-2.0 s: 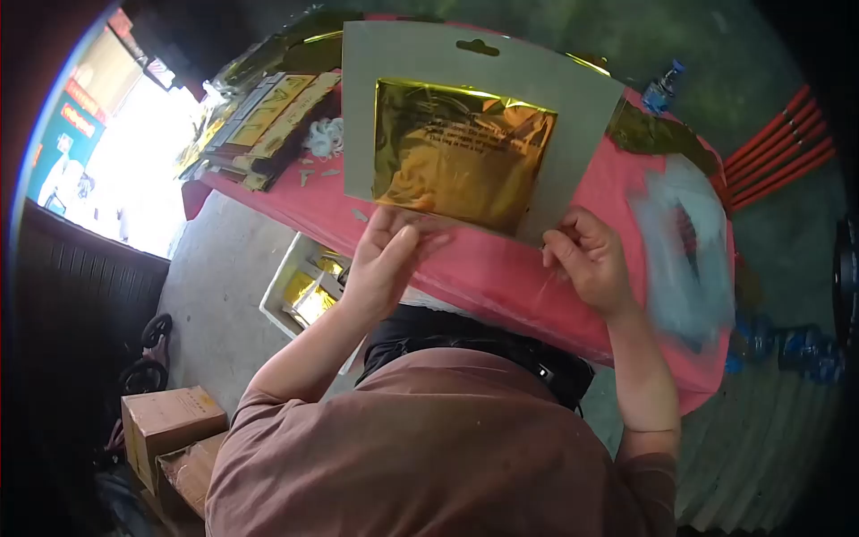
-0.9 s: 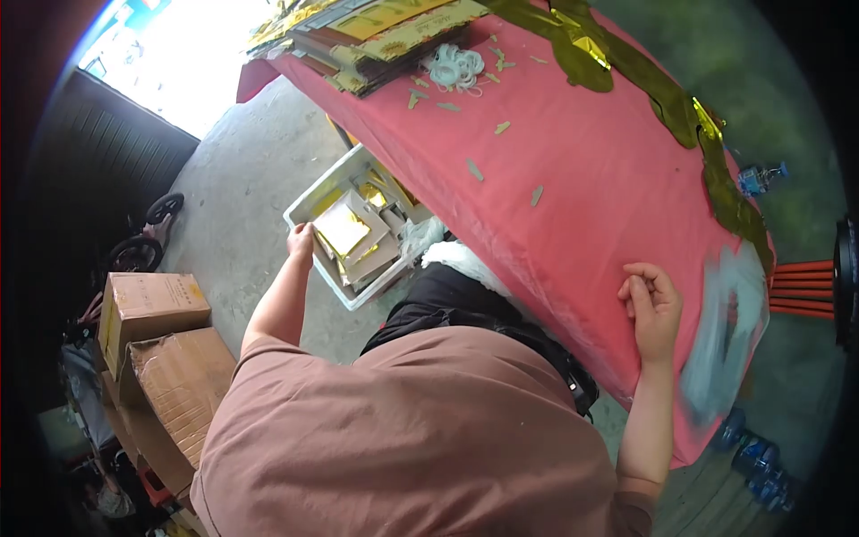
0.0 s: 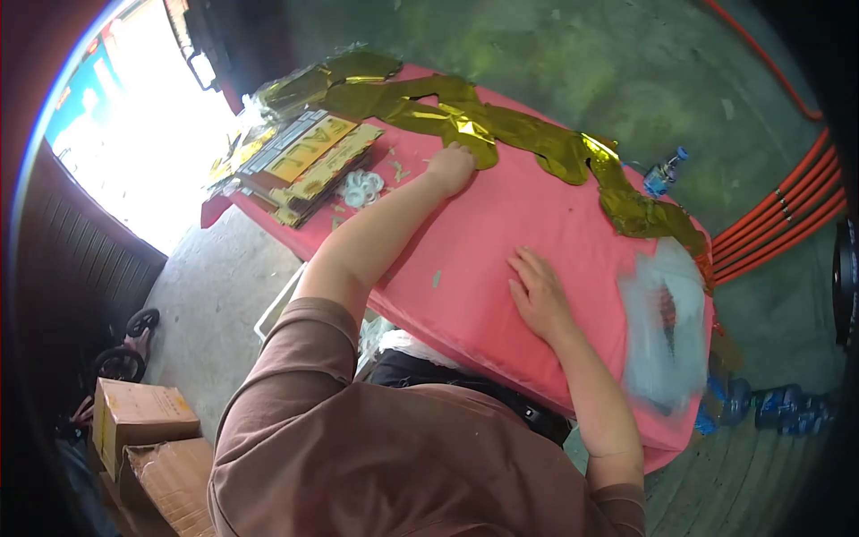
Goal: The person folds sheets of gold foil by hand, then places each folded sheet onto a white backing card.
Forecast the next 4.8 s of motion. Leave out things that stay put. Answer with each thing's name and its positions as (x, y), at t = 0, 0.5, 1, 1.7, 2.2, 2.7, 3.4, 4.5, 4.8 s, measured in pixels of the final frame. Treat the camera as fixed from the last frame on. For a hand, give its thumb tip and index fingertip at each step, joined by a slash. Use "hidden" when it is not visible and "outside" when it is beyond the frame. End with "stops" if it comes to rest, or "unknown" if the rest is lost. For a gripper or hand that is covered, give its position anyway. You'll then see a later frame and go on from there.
gold foil letter A balloon: (432, 113) (443, 113) (440, 79) (444, 1) (449, 142) (502, 187) (534, 236) (511, 271) (514, 277)
left hand: (468, 172)/(467, 167) (464, 146)/(457, 149) (423, 56)/(417, 59) outside (528, 225)/(530, 215) (477, 204)/(482, 183) (459, 144)/(465, 117) (485, 188)/(469, 198) (483, 215)/(481, 188)
right hand: (513, 282)/(513, 258) (509, 226)/(505, 203) (465, 179)/(468, 160) (469, 173)/(473, 156) (533, 156)/(504, 171) (575, 183)/(567, 176) (617, 260)/(604, 251) (589, 291)/(586, 292) (603, 273)/(617, 254)

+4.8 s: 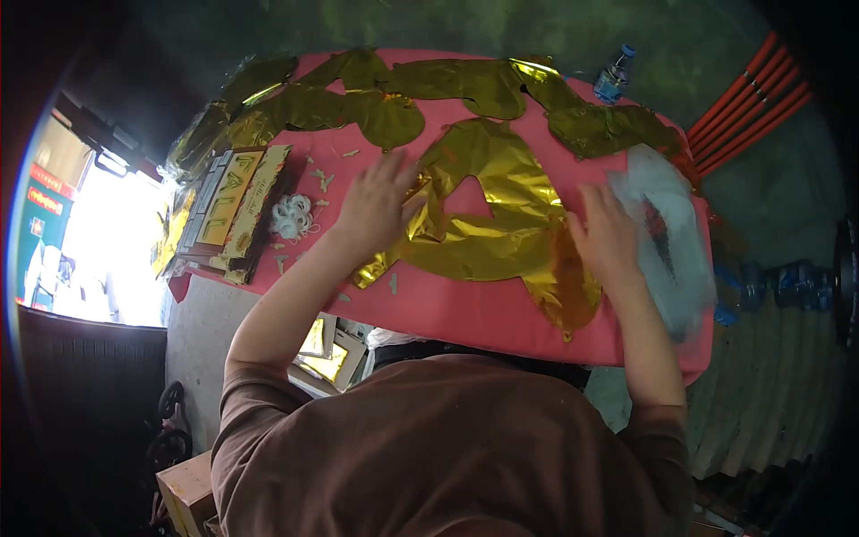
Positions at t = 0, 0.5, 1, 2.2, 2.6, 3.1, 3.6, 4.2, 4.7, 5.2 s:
gold foil letter balloon: (470, 83) (470, 83) (470, 83) (446, 72) (452, 76) (456, 78) (464, 76) (543, 49) outside (510, 159)
left hand: (419, 195)/(407, 167) (410, 238)/(417, 195) (440, 197)/(445, 161) stops
right hand: (572, 215)/(583, 189) (515, 243)/(504, 211) (474, 120)/(473, 112) (443, 80)/(452, 87) (421, 93)/(419, 89) (409, 97)/(425, 99) (426, 85)/(432, 92) (570, 2)/(585, 12) unknown

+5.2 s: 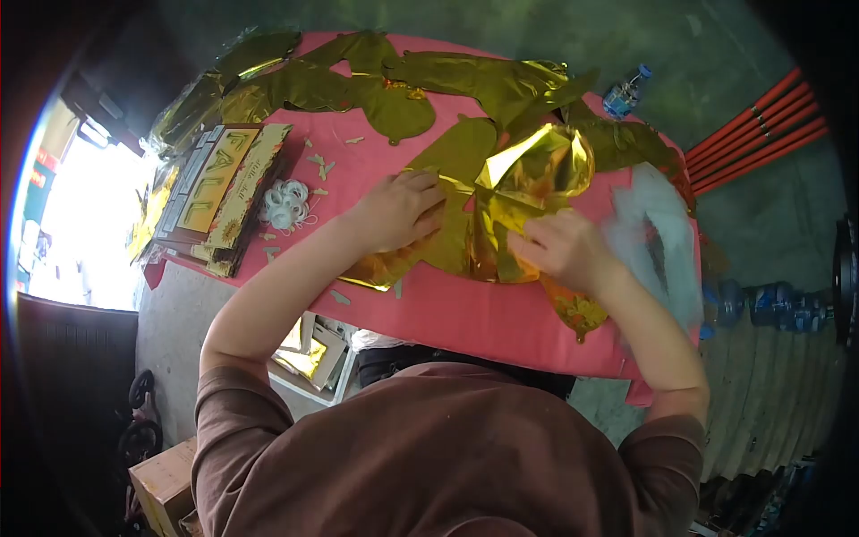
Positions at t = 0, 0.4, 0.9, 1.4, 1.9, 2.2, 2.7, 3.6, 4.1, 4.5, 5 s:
gold foil letter A balloon: (460, 242) (460, 242) (460, 242) (460, 242) (394, 273) (393, 263) (400, 272) stops
gold foil letter balloon: (534, 168) (496, 203) (480, 237) stops
left hand: (438, 223)/(440, 198) (436, 237)/(439, 199) (435, 237)/(440, 195) (417, 243)/(414, 199) (392, 235)/(382, 214) (366, 254)/(373, 197) (406, 248)/(417, 217) (468, 190)/(471, 172) unknown
right hand: (531, 249)/(518, 238) (512, 318)/(490, 300) (486, 246)/(483, 203) (473, 258)/(485, 205) (474, 259)/(486, 204) (475, 259)/(485, 204) (474, 263)/(487, 206) (469, 271)/(485, 214) (578, 157)/(583, 153) (580, 150)/(590, 160) (581, 144)/(585, 152)

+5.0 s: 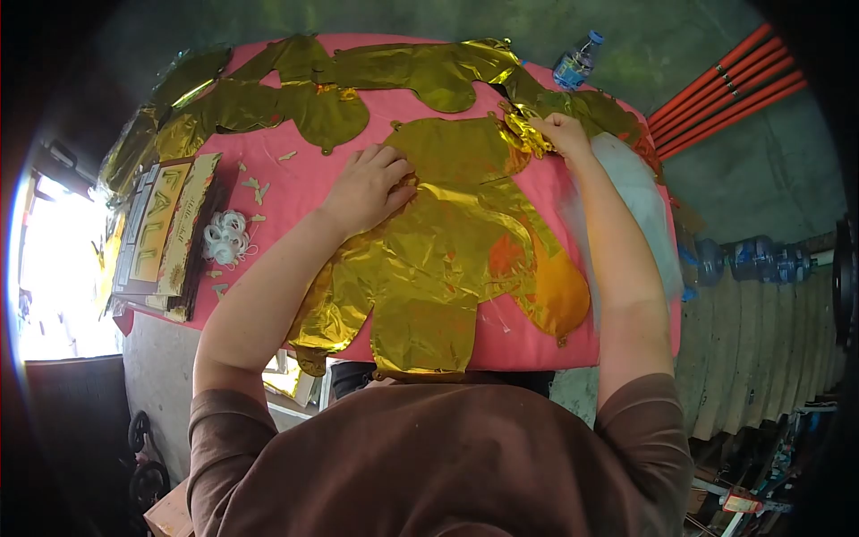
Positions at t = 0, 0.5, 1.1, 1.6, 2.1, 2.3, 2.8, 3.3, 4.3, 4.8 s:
gold foil letter balloon: (570, 114) (571, 112) (569, 113) (574, 114) (614, 104) (644, 105) (681, 103) (697, 6) (428, 268) (428, 268)
right hand: (531, 122)/(537, 131) (537, 120)/(539, 111) (525, 128)/(527, 115) (544, 117)/(545, 109) (701, 63)/(704, 59) (770, 66)/(774, 65) (762, 73)/(763, 68) unknown

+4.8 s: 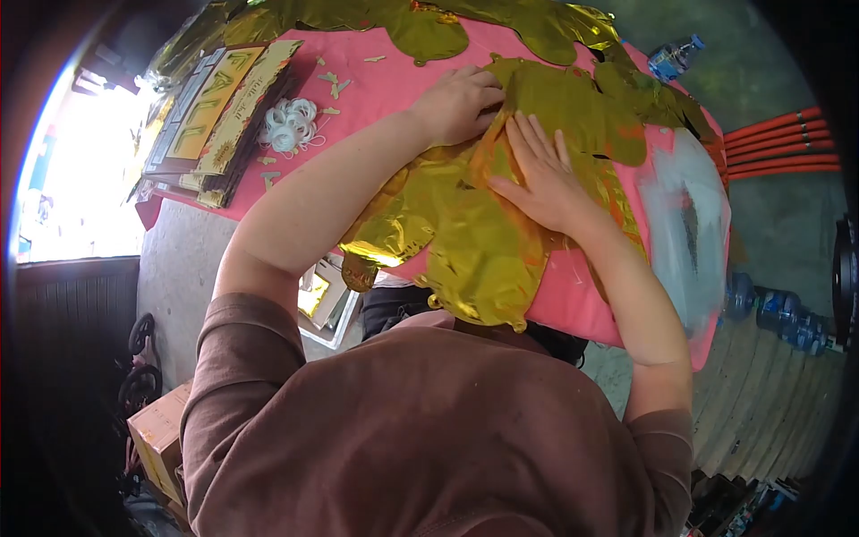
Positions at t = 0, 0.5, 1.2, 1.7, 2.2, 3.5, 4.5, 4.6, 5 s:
left hand: (491, 114)/(502, 98) (495, 115)/(503, 98) (493, 116)/(501, 99) (493, 111)/(502, 95) (485, 99)/(501, 73) (507, 89)/(512, 76) (534, 102)/(539, 93) (535, 106)/(539, 94) (538, 112)/(544, 95)
right hand: (496, 180)/(515, 118) (498, 193)/(511, 123) (490, 169)/(512, 105) (486, 169)/(508, 102) (485, 173)/(487, 109) (482, 177)/(482, 114) (494, 167)/(495, 123) (530, 151)/(535, 136) (614, 139)/(635, 107)

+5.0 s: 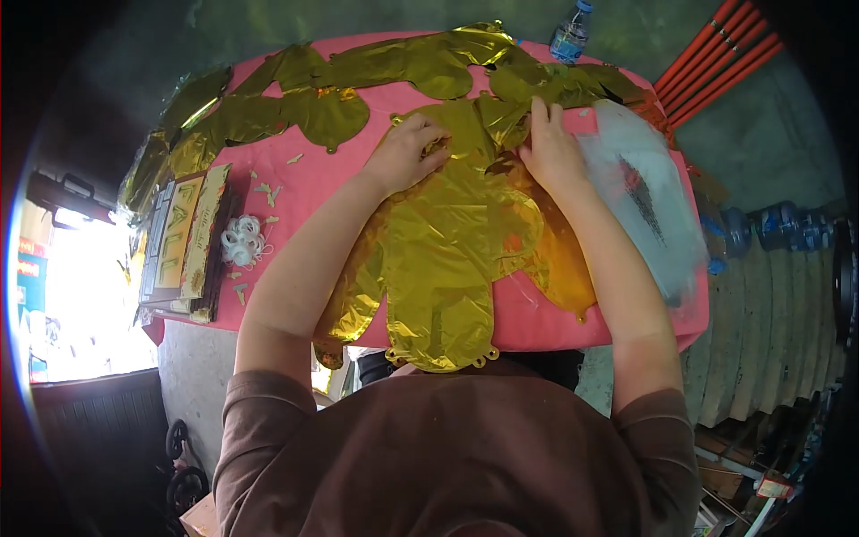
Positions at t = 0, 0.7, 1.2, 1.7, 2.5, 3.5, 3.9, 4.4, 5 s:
gold foil letter A balloon: (517, 235) (525, 230) (524, 233) (527, 225) (421, 261) (416, 252) stops
gold foil letter balloon: hidden (455, 221) (451, 226) (451, 226) (447, 249) hidden hidden hidden hidden
gold foil letter balloon: (443, 228) (446, 227) (445, 233) (444, 233) (448, 268) (450, 318) stops
left hand: (445, 154)/(446, 136) (448, 157)/(450, 137) (451, 158)/(457, 135) (452, 159)/(463, 136) (431, 168)/(447, 149) (429, 154)/(443, 138) (424, 159)/(444, 140) (421, 159)/(439, 142) (422, 161)/(434, 150)
right hand: (528, 147)/(536, 106) (538, 156)/(545, 152) (526, 169)/(536, 165) (523, 172)/(532, 169) (428, 176)/(409, 145) (473, 271)/(465, 241) (546, 366)/(544, 351) (467, 205)/(479, 163) (455, 211)/(463, 161)

